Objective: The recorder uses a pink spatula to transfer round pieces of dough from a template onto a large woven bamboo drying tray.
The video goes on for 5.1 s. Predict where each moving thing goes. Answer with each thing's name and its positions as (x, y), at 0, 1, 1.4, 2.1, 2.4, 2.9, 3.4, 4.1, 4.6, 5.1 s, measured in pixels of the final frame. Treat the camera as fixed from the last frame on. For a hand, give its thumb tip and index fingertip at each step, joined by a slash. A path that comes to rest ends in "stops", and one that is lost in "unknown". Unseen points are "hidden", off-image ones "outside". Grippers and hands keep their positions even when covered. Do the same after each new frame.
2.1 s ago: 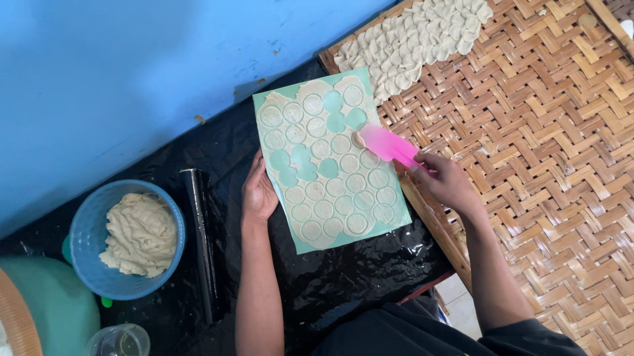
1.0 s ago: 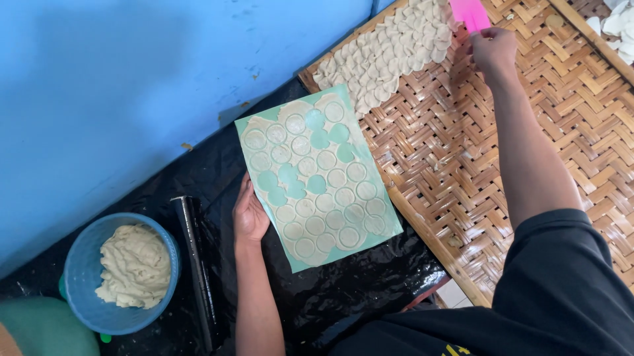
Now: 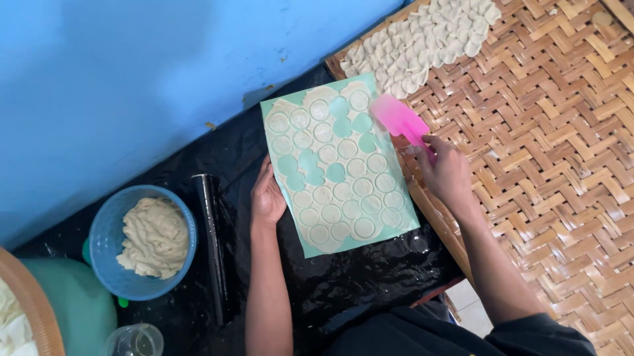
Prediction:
pink spatula: (402, 121) (393, 115) (392, 113) (525, 12) (528, 15) (515, 30) (364, 123) (357, 119) (354, 121) (483, 56)
round dough piece: (359, 100) (359, 100) (368, 95) outside outside hidden hidden hidden hidden hidden
round dough piece: (319, 110) (319, 110) (319, 110) (319, 110) (319, 110) (319, 110) (319, 110) (319, 110) (327, 109) (462, 37)
right hand: (419, 150)/(424, 139) (409, 139)/(414, 131) (411, 140)/(405, 138) (524, 39)/(522, 43) (526, 40)/(524, 46) (519, 62)/(527, 56) (384, 148)/(388, 137) (376, 143)/(381, 134) (379, 150)/(374, 143) (490, 88)/(484, 86)

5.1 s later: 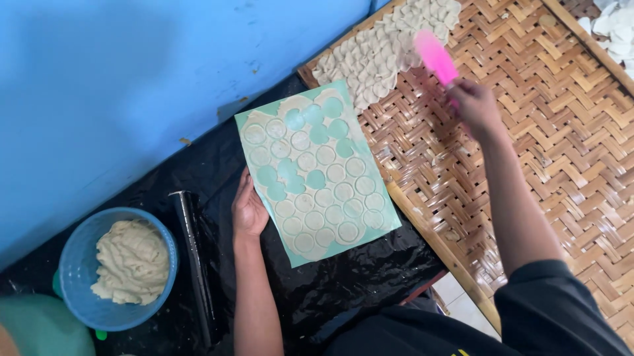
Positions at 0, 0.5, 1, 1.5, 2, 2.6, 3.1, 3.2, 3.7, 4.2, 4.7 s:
pink spatula: (439, 60) (482, 30) (489, 42) (392, 107) (338, 142) (335, 143) (352, 128) (380, 109) (475, 47) (477, 55) (376, 122)
round dough piece: (418, 44) (461, 11) (456, 21) (456, 21) (456, 21) (456, 21) (456, 21) (456, 21) hidden hidden hidden
round dough piece: (300, 140) (300, 140) (300, 140) (300, 140) (300, 140) (302, 141) (323, 115) (355, 94) (457, 25) (448, 31) (448, 31)
right hand: (449, 89)/(443, 88) (484, 54)/(479, 58) (492, 64)/(490, 68) (411, 131)/(410, 126) (359, 165)/(363, 153) (358, 162)/(360, 151) (376, 156)/(370, 152) (398, 141)/(391, 138) (475, 72)/(471, 74) (480, 77)/(485, 75) (397, 149)/(399, 138)

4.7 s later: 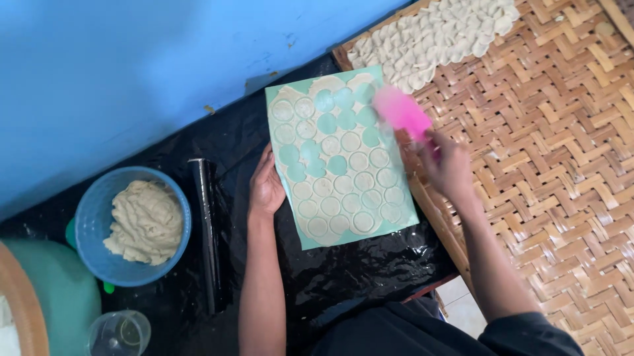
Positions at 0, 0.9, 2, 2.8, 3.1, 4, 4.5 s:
pink spatula: (405, 114) (363, 149) (380, 140) (384, 131) (479, 75) (533, 59) (396, 129)
round dough piece: (331, 145) (331, 145) (352, 124) (358, 112) (461, 53) (500, 35) (500, 35)
right hand: (424, 144)/(427, 133) (385, 173)/(387, 160) (407, 170)/(398, 164) (404, 161)/(396, 159) (484, 111)/(476, 110) (533, 89)/(538, 83) (420, 157)/(423, 147)

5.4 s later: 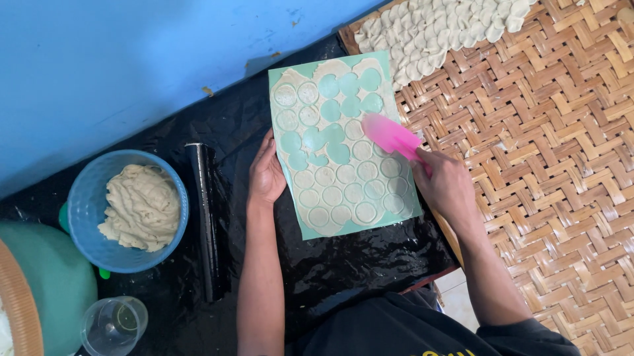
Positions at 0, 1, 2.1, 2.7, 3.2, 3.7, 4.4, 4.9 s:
pink spatula: (394, 137) (521, 71) (366, 132) (348, 121) (343, 122) (377, 110) (517, 60) (522, 74)
round dough piece: (355, 130) (508, 42) (492, 32) (492, 32) (492, 32) hidden hidden hidden
round dough piece: (309, 116) (309, 116) (309, 116) (309, 116) (312, 112) (348, 92) (502, 36) (498, 37)
right hand: (413, 162)/(417, 151) (518, 102)/(518, 99) (389, 160)/(391, 147) (367, 150)/(369, 136) (368, 150)/(368, 137) (396, 142)/(394, 133) (513, 93)/(519, 88) (517, 101)/(517, 100)

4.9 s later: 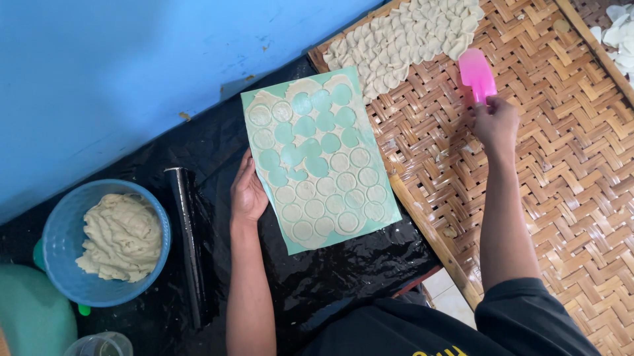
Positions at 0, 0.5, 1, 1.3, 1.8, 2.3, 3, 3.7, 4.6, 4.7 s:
pink spatula: (479, 78) (431, 83) (317, 121) (315, 118) (311, 118) (383, 84) outside outside (350, 140) (340, 139)
green template sheet: (321, 159) (318, 159) (315, 157) (315, 157) (317, 155) (319, 157) (319, 156) (317, 158) (339, 170) (340, 170)
round dough piece: (282, 112) (282, 112) (282, 112) (282, 112) (284, 105) (362, 63) outside hidden hidden hidden
left hand: (250, 160)/(258, 141) (248, 161)/(255, 143) (244, 160)/(251, 140) (245, 159)/(252, 140) (245, 158)/(252, 141) (248, 157)/(254, 140) (249, 154)/(254, 136) (246, 157)/(253, 139) (268, 157)/(278, 139) (269, 157)/(280, 139)
right hand: (478, 103)/(478, 102) (441, 117)/(445, 106) (338, 150)/(339, 136) (337, 148)/(338, 132) (333, 145)/(335, 134) (401, 118)/(397, 112) outside/(500, 2) outside (370, 172)/(375, 160) (360, 172)/(363, 158)

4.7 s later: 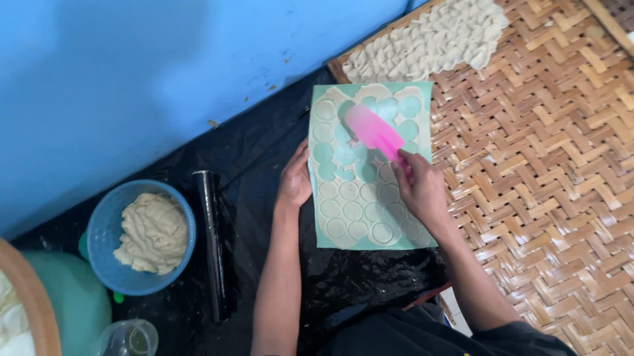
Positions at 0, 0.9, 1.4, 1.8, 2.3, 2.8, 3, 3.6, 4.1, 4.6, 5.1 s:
pink spatula: (376, 133) (360, 128) (440, 90) (545, 9) outside (550, 3) (532, 6) (367, 141) (366, 143) (356, 150) (509, 46)
round dough piece: (325, 110) (331, 112) (423, 65) outside hidden hidden hidden hidden hidden hidden hidden
round dough piece: (323, 132) (323, 132) (323, 132) (323, 132) (323, 132) (323, 132) (323, 132) (323, 132) (323, 132) (331, 136) (501, 19)
right hand: (395, 166)/(398, 153) (381, 156)/(384, 146) (452, 127)/(446, 121) (541, 35)/(543, 32) (542, 15)/(536, 19) (553, 30)/(558, 27) (538, 39)/(537, 38) (387, 169)/(389, 157) (387, 170)/(389, 158) (381, 177)/(379, 166) (512, 79)/(510, 78)

